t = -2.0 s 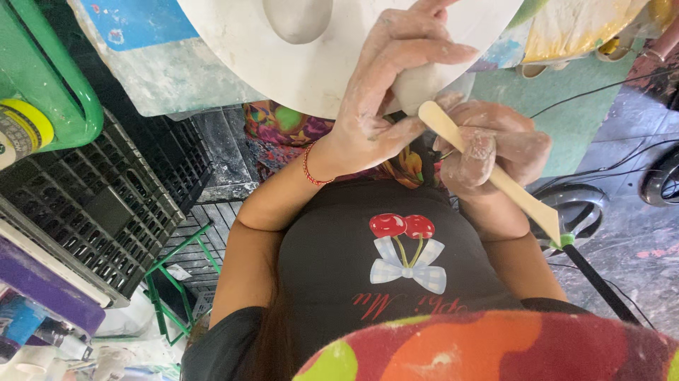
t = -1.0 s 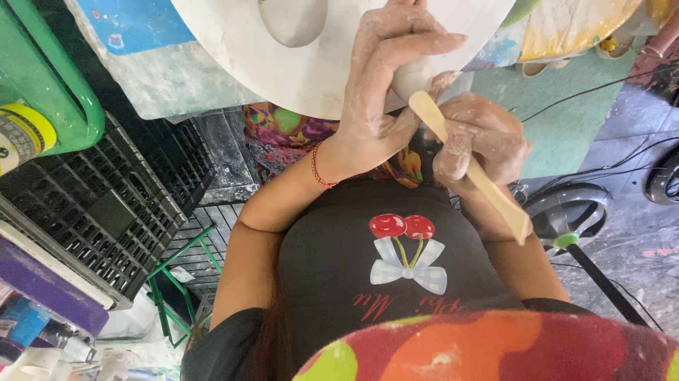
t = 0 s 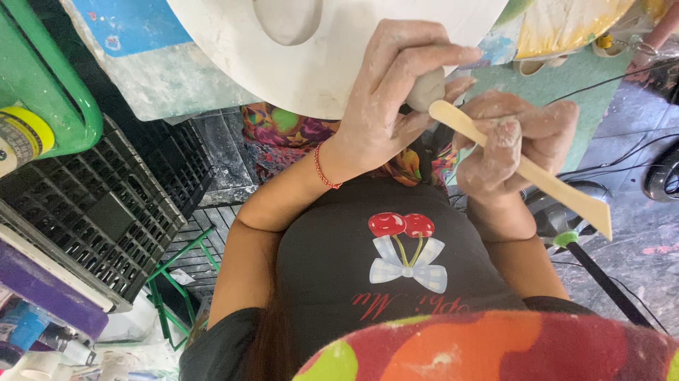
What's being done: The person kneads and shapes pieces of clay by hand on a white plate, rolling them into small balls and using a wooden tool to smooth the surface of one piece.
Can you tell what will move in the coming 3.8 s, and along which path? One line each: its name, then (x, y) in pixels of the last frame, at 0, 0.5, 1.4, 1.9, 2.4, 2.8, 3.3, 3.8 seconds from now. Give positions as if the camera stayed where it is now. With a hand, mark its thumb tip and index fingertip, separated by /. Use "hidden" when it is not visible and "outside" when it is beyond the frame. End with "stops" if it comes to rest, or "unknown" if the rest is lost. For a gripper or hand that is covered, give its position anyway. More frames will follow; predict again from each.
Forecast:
grey clay piece: (425, 90) (421, 109) (411, 105) (400, 96) (398, 93) (399, 91) (418, 74) (424, 66)
wooden sculpting tool: (522, 165) (535, 169) (555, 152) (516, 154) (532, 141) (530, 137) (548, 127) (539, 122)
left hand: (456, 94)/(462, 55) (464, 111)/(448, 84) (461, 116)/(434, 91) (445, 119)/(424, 86) (441, 118)/(422, 91) (447, 119)/(423, 81) (433, 110)/(434, 47) (437, 108)/(445, 36)
right hand: (501, 125)/(509, 114) (523, 122)/(515, 117) (528, 133)/(521, 109) (504, 130)/(561, 93) (509, 111)/(510, 93) (507, 110)/(504, 98) (531, 96)/(533, 77) (539, 88)/(536, 76)

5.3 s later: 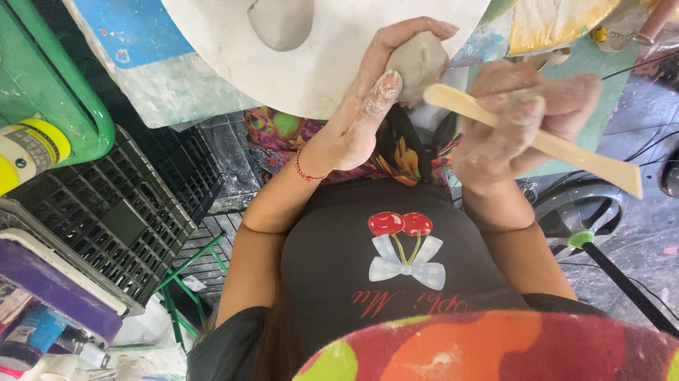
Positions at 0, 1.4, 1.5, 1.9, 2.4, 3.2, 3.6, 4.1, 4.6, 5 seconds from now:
grey clay piece: (417, 66) (423, 83) (425, 83) (430, 92) (430, 95) (431, 89) (429, 82) (432, 76) stops
wooden sculpting tool: (534, 138) (559, 126) (565, 126) (574, 124) (570, 139) (562, 148) (548, 153) (530, 175) (507, 174) (518, 168)
left hand: (389, 76)/(426, 32) (436, 115)/(448, 55) (442, 114)/(450, 54) (453, 123)/(464, 66) (446, 128)/(466, 66) (452, 115)/(464, 53) (453, 102)/(453, 40) (451, 98)/(454, 36) (451, 88)/(450, 34) (443, 87)/(455, 32)
right hand: (532, 85)/(538, 74) (521, 102)/(521, 84) (539, 97)/(532, 75) (553, 97)/(536, 74) (549, 107)/(538, 85) (539, 109)/(526, 93) (533, 111)/(521, 102) (502, 124)/(489, 115) (498, 132)/(492, 120) (508, 129)/(512, 110)

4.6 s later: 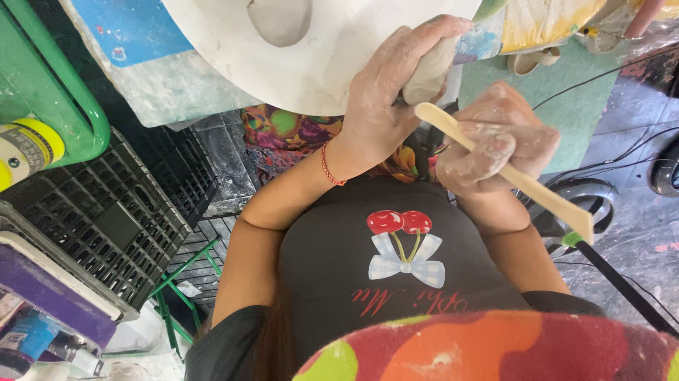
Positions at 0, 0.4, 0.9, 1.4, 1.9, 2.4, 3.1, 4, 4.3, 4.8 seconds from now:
grey clay piece: (430, 72) (430, 72) (428, 69) (424, 56) (429, 46) (424, 36) (396, 48) (384, 87) (381, 91) (371, 97)
wooden sculpting tool: (506, 170) (517, 164) (510, 140) (530, 155) (474, 156) (496, 128) (488, 167) (492, 176) (478, 163) (495, 155)
left hand: (450, 85)/(449, 31) (441, 84)/(453, 29) (443, 85)/(447, 35) (442, 100)/(445, 35) (404, 55)/(423, 13) (398, 44)/(411, 8) (396, 48)/(404, 13) (375, 44)/(410, 64) (368, 49)/(400, 82) (362, 47)/(385, 87)
right hand: (497, 128)/(491, 117) (507, 125)/(510, 106) (493, 104)/(492, 95) (521, 125)/(518, 108) (458, 136)/(464, 104) (485, 111)/(490, 88) (463, 147)/(461, 130) (452, 144)/(462, 143) (445, 130)/(442, 131) (471, 122)/(464, 125)

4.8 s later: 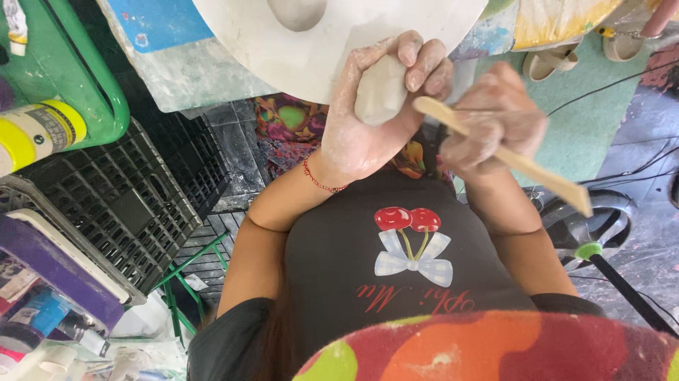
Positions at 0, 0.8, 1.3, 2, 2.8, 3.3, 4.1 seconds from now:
grey clay piece: (381, 90) (382, 89) (372, 100) (372, 113) (391, 107) (396, 112) (361, 122)
wooden sculpting tool: (503, 153) (491, 165) (489, 156) (510, 151) (520, 79) (518, 76) hidden
left hand: (374, 40)/(396, 80) (367, 37)/(384, 76) (346, 43)/(373, 93) (366, 53)/(368, 78) (446, 112)/(433, 40) (452, 112)/(454, 65) (382, 122)/(352, 40)
right hand: (480, 119)/(473, 123) (467, 141)/(469, 124) (468, 130)/(471, 112) (504, 128)/(499, 109) (551, 49)/(502, 83) (549, 43)/(495, 82) unknown

